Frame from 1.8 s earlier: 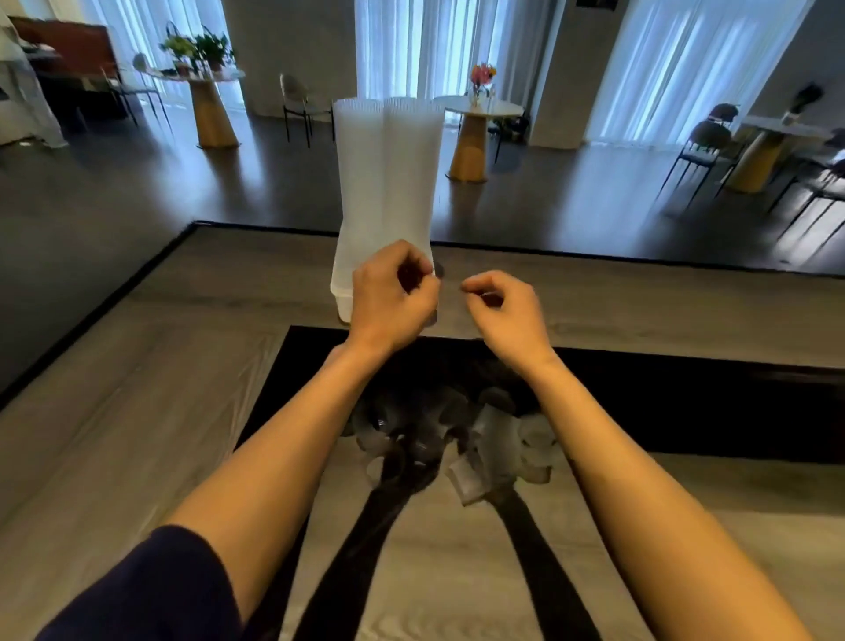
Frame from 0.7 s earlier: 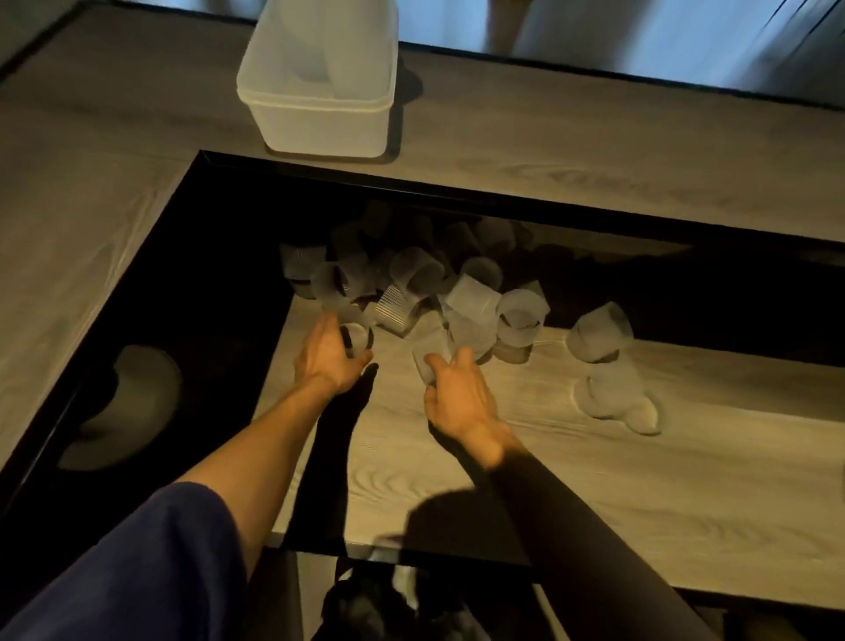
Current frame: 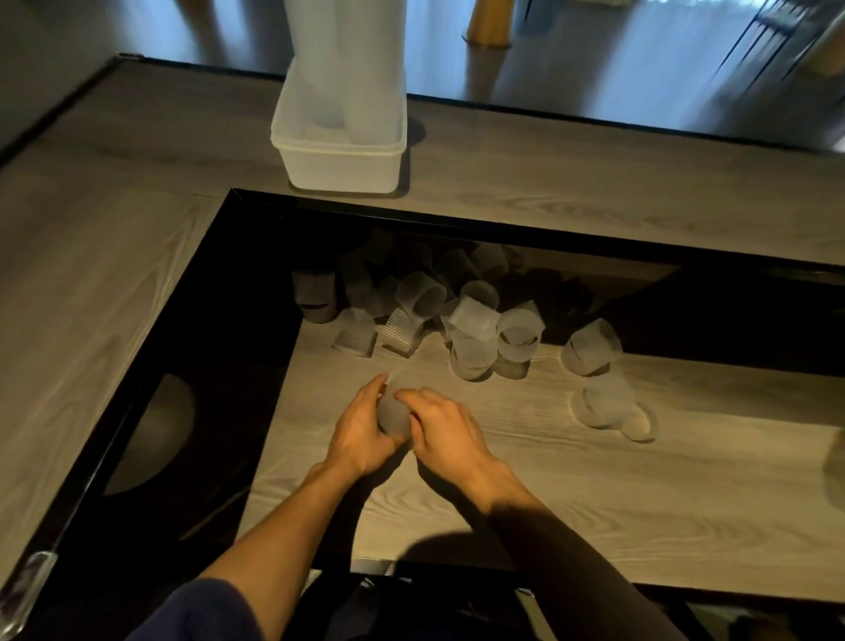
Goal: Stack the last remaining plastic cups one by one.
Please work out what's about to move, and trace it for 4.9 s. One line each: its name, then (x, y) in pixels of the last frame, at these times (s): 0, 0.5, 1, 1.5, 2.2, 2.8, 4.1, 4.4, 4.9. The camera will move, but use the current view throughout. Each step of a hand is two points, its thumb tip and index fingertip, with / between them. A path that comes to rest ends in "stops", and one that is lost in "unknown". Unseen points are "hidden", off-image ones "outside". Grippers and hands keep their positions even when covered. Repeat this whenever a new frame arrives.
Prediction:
translucent plastic cup (stack base): (392, 415) (419, 421) (468, 430) (474, 426) (470, 419) (477, 419) stops
translucent ribbed plastic cup: (396, 408) (420, 418) hidden hidden hidden hidden hidden hidden hidden
translucent ribbed plastic cup: (609, 397) (609, 397) (613, 389) (495, 393) (470, 416) hidden hidden hidden hidden
translucent ribbed plastic cup: (590, 410) (590, 410) (590, 410) (590, 410) (590, 410) (582, 408) (480, 411) hidden hidden
translucent ribbed plastic cup: (636, 422) (636, 422) (636, 422) (636, 422) (636, 422) (636, 422) (636, 422) (642, 421) (557, 364)
left hand: (410, 433)/(382, 374) (426, 447)/(411, 394) (473, 464)/(457, 390) (479, 453)/(473, 398) (474, 451)/(471, 395) (477, 446)/(473, 394) (486, 442)/(471, 395) stops
right hand: (412, 420)/(394, 390) (441, 442)/(422, 429) (593, 410)/(596, 388) (503, 413)/(502, 395) (485, 442)/(465, 430) (564, 406)/(564, 403) (509, 427)/(501, 433) (594, 425)/(605, 411) (577, 387)/(584, 371)

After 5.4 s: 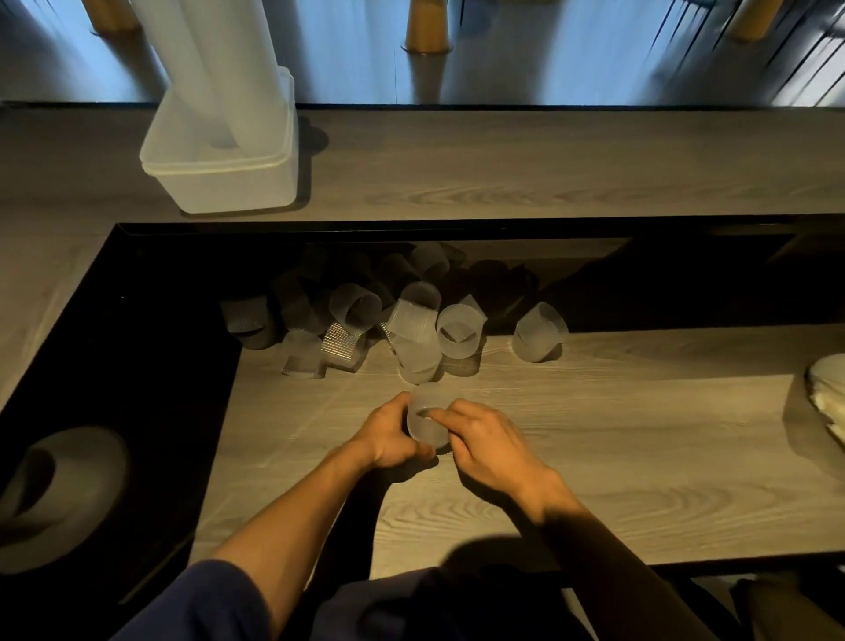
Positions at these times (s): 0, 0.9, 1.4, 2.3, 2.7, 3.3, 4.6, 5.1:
translucent plastic cup (stack base): (429, 423) (436, 410) (435, 413) (439, 412) (439, 410) (435, 415) (437, 404) (438, 404)
translucent ribbed plastic cup: (539, 332) (535, 334) (471, 352) (511, 371) (518, 372) (437, 399) hidden hidden
left hand: (433, 454)/(425, 400) (441, 440)/(429, 388) (444, 445)/(430, 393) (446, 444)/(430, 383) (447, 437)/(435, 386) (446, 440)/(434, 387) (449, 431)/(434, 379) (449, 430)/(436, 383)
right hand: (449, 430)/(424, 404) (524, 366)/(531, 339) (486, 352)/(495, 326) (473, 381)/(468, 375) (512, 380)/(508, 368) (447, 404)/(436, 390) (473, 334)/(477, 310) (479, 344)/(475, 326)

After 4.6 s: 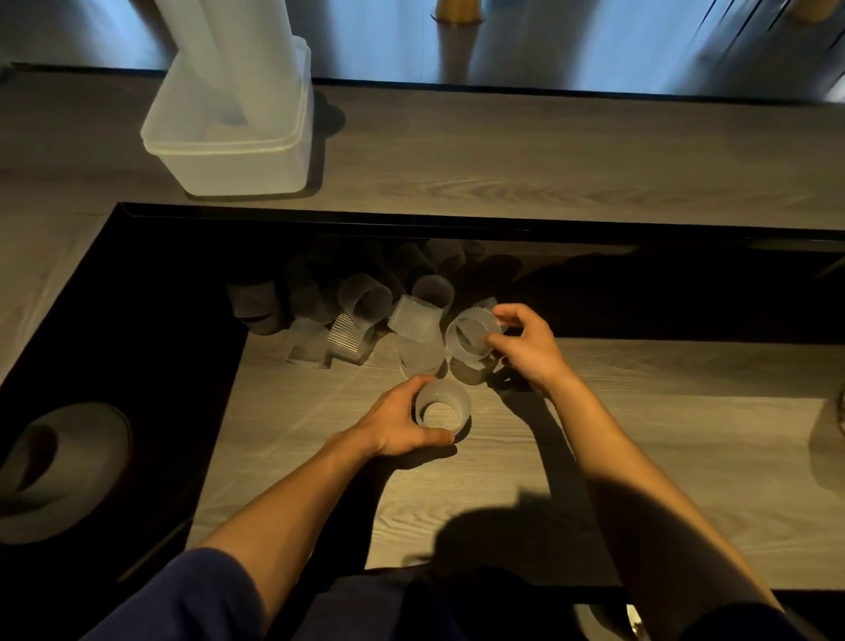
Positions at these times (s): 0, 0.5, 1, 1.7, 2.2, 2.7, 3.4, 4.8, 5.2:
translucent ribbed plastic cup: (474, 334) (468, 344) (446, 394) (441, 393) (445, 397) hidden hidden hidden hidden
translucent ribbed plastic cup: hidden (481, 325) (481, 325) (481, 325) (481, 325) (472, 337) (456, 348) (469, 350) (469, 350)
translucent ribbed plastic cup: (351, 337) (351, 337) (351, 337) (351, 337) (351, 337) (351, 337) hidden (397, 390) (431, 385)
left hand: (453, 437)/(442, 381) (453, 436)/(444, 385) (451, 436)/(443, 380) (451, 430)/(441, 379) (454, 437)/(441, 371) (454, 433)/(441, 366) (381, 436)/(360, 428) (379, 353)/(407, 383) (396, 336)/(412, 368)
right hand: (485, 337)/(491, 311) (491, 350)/(488, 329) (448, 418)/(441, 362) (451, 422)/(440, 414) (447, 390)/(440, 380) (476, 360)/(472, 316) (461, 359)/(468, 323) (440, 411)/(425, 338) (440, 411)/(446, 350)

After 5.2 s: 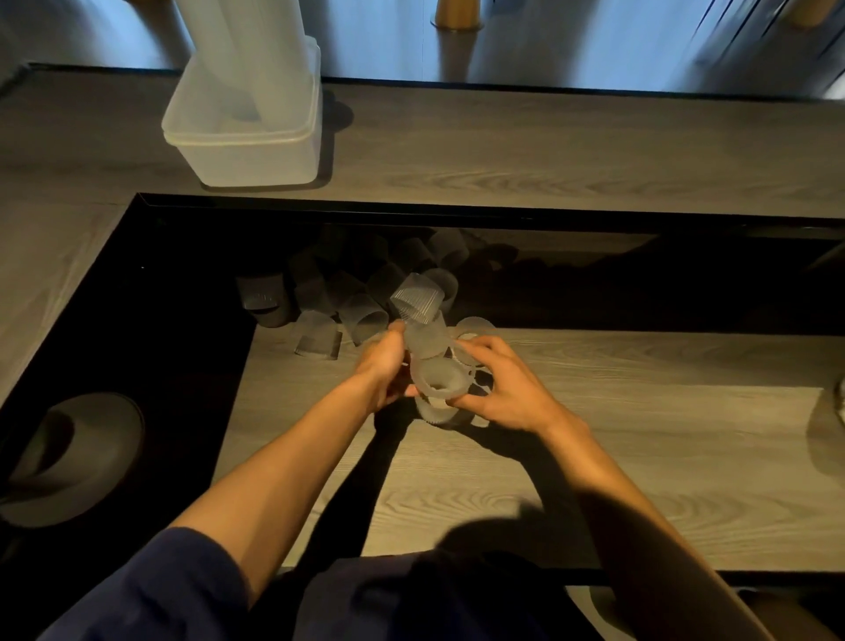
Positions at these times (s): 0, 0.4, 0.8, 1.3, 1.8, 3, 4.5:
translucent plastic cup (stack base): (441, 400) (441, 400) (441, 400) (449, 402) (445, 403) (432, 393) (410, 394)
translucent ribbed plastic cup: (474, 337) (474, 337) (476, 340) (470, 357) (447, 385) hidden hidden
translucent ribbed plastic cup: (417, 297) (417, 297) (417, 297) (417, 297) (417, 297) (415, 295) (413, 373)
left hand: (404, 324)/(419, 355) (433, 342)/(425, 362) (427, 357)/(427, 363) (426, 366)/(428, 369) (422, 369)/(422, 372) (411, 373)/(410, 376) (393, 345)/(399, 363)
right hand: (447, 395)/(452, 338) (472, 429)/(460, 354) (486, 396)/(473, 371) (489, 348)/(490, 343) (460, 398)/(467, 395) (429, 336)/(411, 311) (438, 357)/(431, 358)

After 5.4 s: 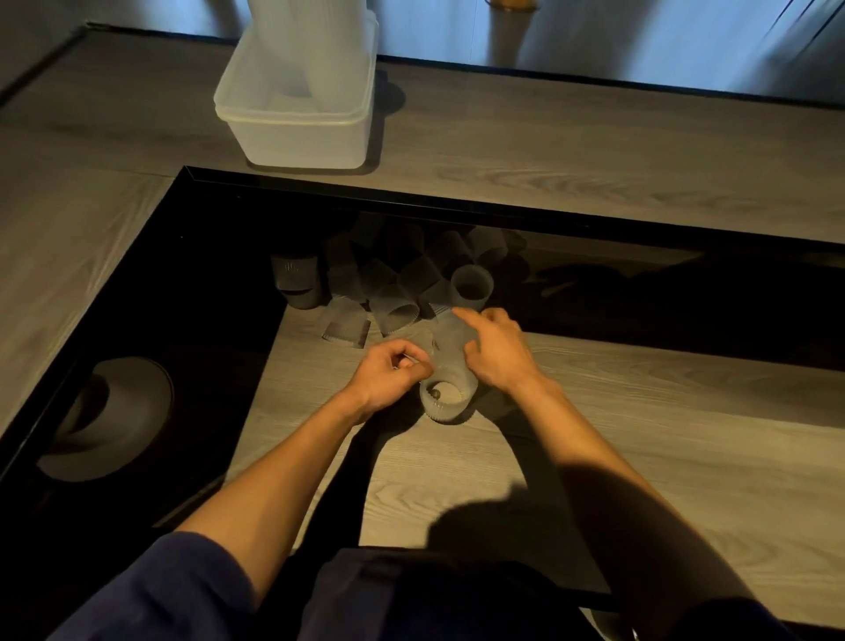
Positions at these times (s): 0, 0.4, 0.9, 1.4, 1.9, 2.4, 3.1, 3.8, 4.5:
translucent plastic cup (stack base): (448, 395) (449, 394) (448, 396) (445, 399) (447, 398) (447, 396) (447, 404) (432, 386) (420, 385)
translucent ribbed plastic cup: (452, 333) (452, 337) (446, 357) (452, 368) hidden hidden hidden hidden hidden
translucent ribbed plastic cup: hidden hidden (442, 306) (442, 306) (453, 342) (472, 319) (448, 384) hidden hidden
translucent ribbed plastic cup: (347, 322) (347, 322) (347, 322) (347, 322) (347, 322) (347, 322) (347, 322) (344, 319) (398, 317)
left hand: (430, 370)/(430, 364) (430, 369)/(430, 363) (432, 363)/(431, 362) (415, 344)/(430, 358) (428, 356)/(430, 367) (428, 356)/(427, 368) (412, 354)/(421, 373) (357, 324)/(314, 325) (394, 340)/(367, 299)
right hand: (475, 345)/(460, 308) (468, 337)/(467, 321) (467, 368)/(465, 362) (460, 388)/(447, 329) (469, 359)/(464, 329) (484, 337)/(488, 335) (447, 425)/(444, 336) (419, 408)/(432, 337) (408, 400)/(425, 339)

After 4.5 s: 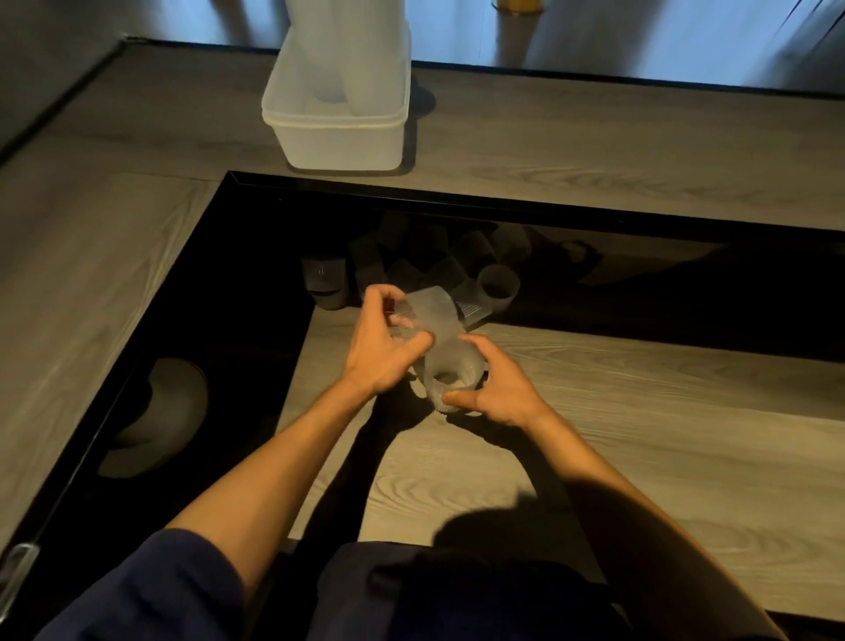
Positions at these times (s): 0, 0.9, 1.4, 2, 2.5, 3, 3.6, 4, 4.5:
translucent plastic cup (stack base): (453, 382) (459, 378) (462, 373) (461, 378) (462, 379) (464, 376) (459, 370) (453, 355) (450, 355)
translucent ribbed plastic cup: (422, 307) (422, 307) (427, 323) (450, 314) (463, 340) (464, 345) hidden hidden hidden
translucent ribbed plastic cup: (325, 276) (325, 276) (325, 276) (325, 276) (325, 276) (325, 276) (325, 276) (328, 275) (341, 289)
left hand: (429, 337)/(403, 298) (414, 335)/(415, 324) (419, 350)/(411, 309) (421, 307)/(429, 299) (446, 330)/(454, 317) (446, 337)/(452, 322) (402, 318)/(387, 299) (352, 305)/(322, 270) (342, 304)/(330, 289)

